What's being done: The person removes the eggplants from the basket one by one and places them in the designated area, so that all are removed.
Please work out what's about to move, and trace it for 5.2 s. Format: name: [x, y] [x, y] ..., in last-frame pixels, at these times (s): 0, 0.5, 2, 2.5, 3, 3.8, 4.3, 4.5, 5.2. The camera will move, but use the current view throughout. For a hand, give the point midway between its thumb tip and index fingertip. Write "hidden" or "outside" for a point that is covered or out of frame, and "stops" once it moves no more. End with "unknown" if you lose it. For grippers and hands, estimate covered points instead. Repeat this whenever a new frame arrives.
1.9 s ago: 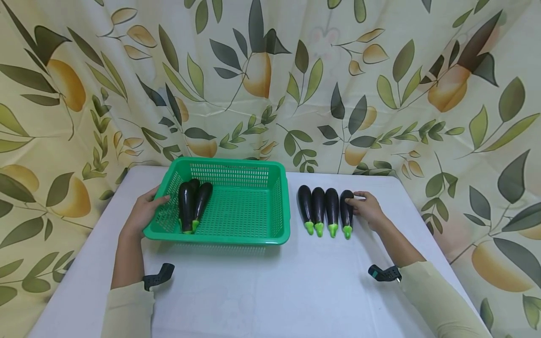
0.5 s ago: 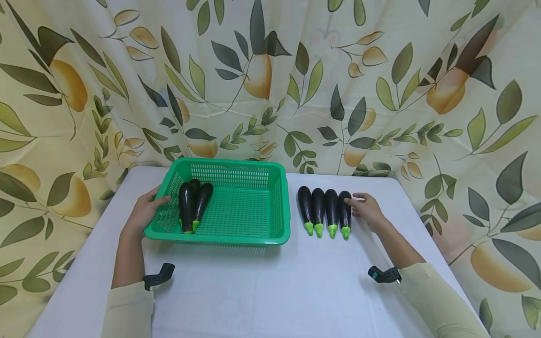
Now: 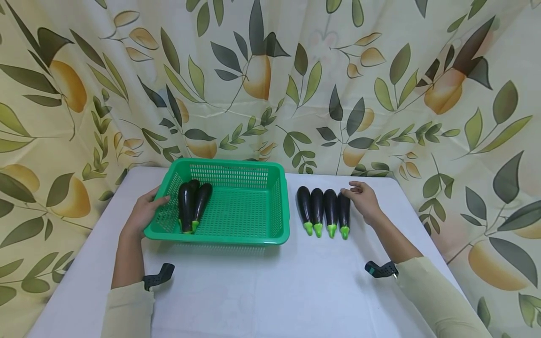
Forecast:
right hand: [355, 186] [335, 178] [265, 170] [257, 164] [251, 167] [237, 181] [233, 186] [231, 186] [223, 194]

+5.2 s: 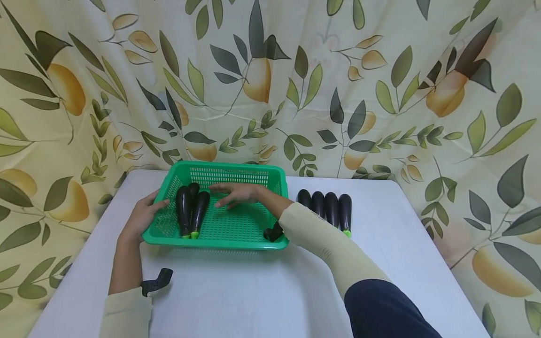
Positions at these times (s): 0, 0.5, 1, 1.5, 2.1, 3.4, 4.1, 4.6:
dark purple eggplant with green stem: [200, 212] [200, 212] [204, 213] [206, 211] [209, 211] [230, 188] [242, 193] [265, 192]
right hand: [223, 197] [222, 199] [224, 199] [225, 196] [225, 202] [238, 172] [252, 176] [276, 175]

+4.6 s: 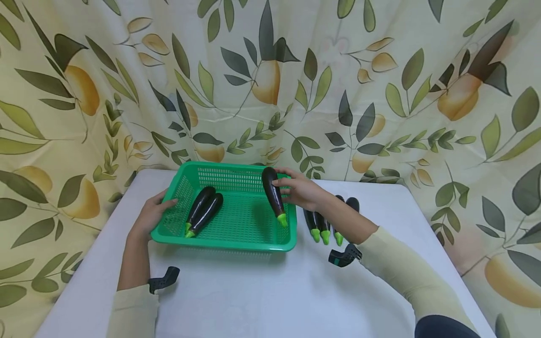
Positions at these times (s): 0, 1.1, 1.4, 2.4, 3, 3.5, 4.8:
dark purple eggplant with green stem: [273, 193] [325, 201] [335, 203] [368, 210] [374, 217] [375, 221] [365, 220]
right hand: [283, 177] [336, 183] [346, 186] [379, 193] [386, 201] [388, 208] [381, 207]

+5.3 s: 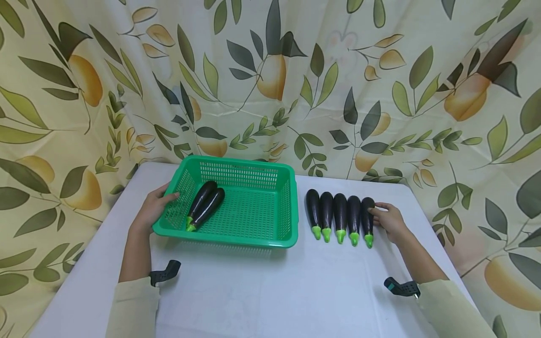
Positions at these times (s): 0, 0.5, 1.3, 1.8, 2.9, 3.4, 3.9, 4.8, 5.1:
right hand: [383, 207] [384, 208] [383, 206] [382, 207] [370, 185] [342, 177] [308, 174] [277, 168] [270, 169]

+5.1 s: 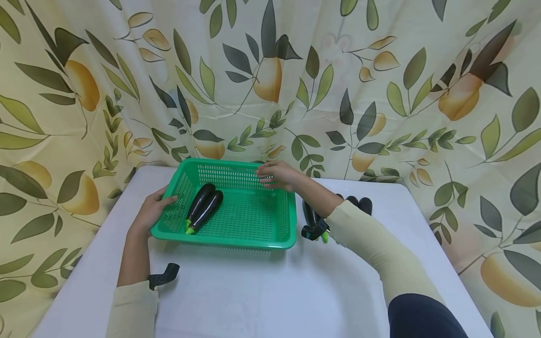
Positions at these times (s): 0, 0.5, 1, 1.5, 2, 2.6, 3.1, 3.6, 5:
dark purple eggplant with green stem: [208, 210] [208, 210] [208, 210] [208, 210] [207, 211] [203, 210] [201, 209] [204, 210] [217, 187]
right hand: [267, 171] [258, 179] [248, 186] [238, 190] [230, 190] [221, 193] [217, 194] [218, 194] [226, 171]

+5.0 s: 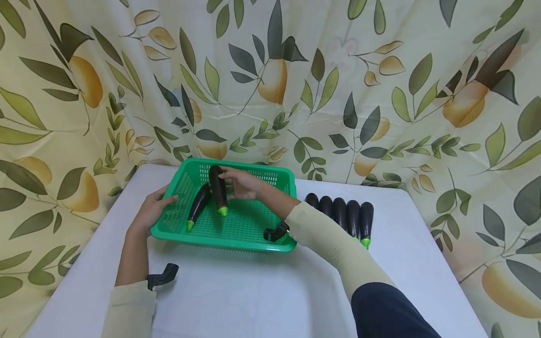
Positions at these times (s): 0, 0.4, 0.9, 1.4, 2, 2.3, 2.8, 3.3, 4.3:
dark purple eggplant with green stem: [218, 188] [222, 197] [235, 194] [252, 194] [269, 194] [281, 192] [298, 195] [321, 201] [356, 212]
right hand: [228, 172] [228, 181] [241, 177] [255, 176] [271, 179] [285, 174] [305, 178] [331, 183] [361, 192]

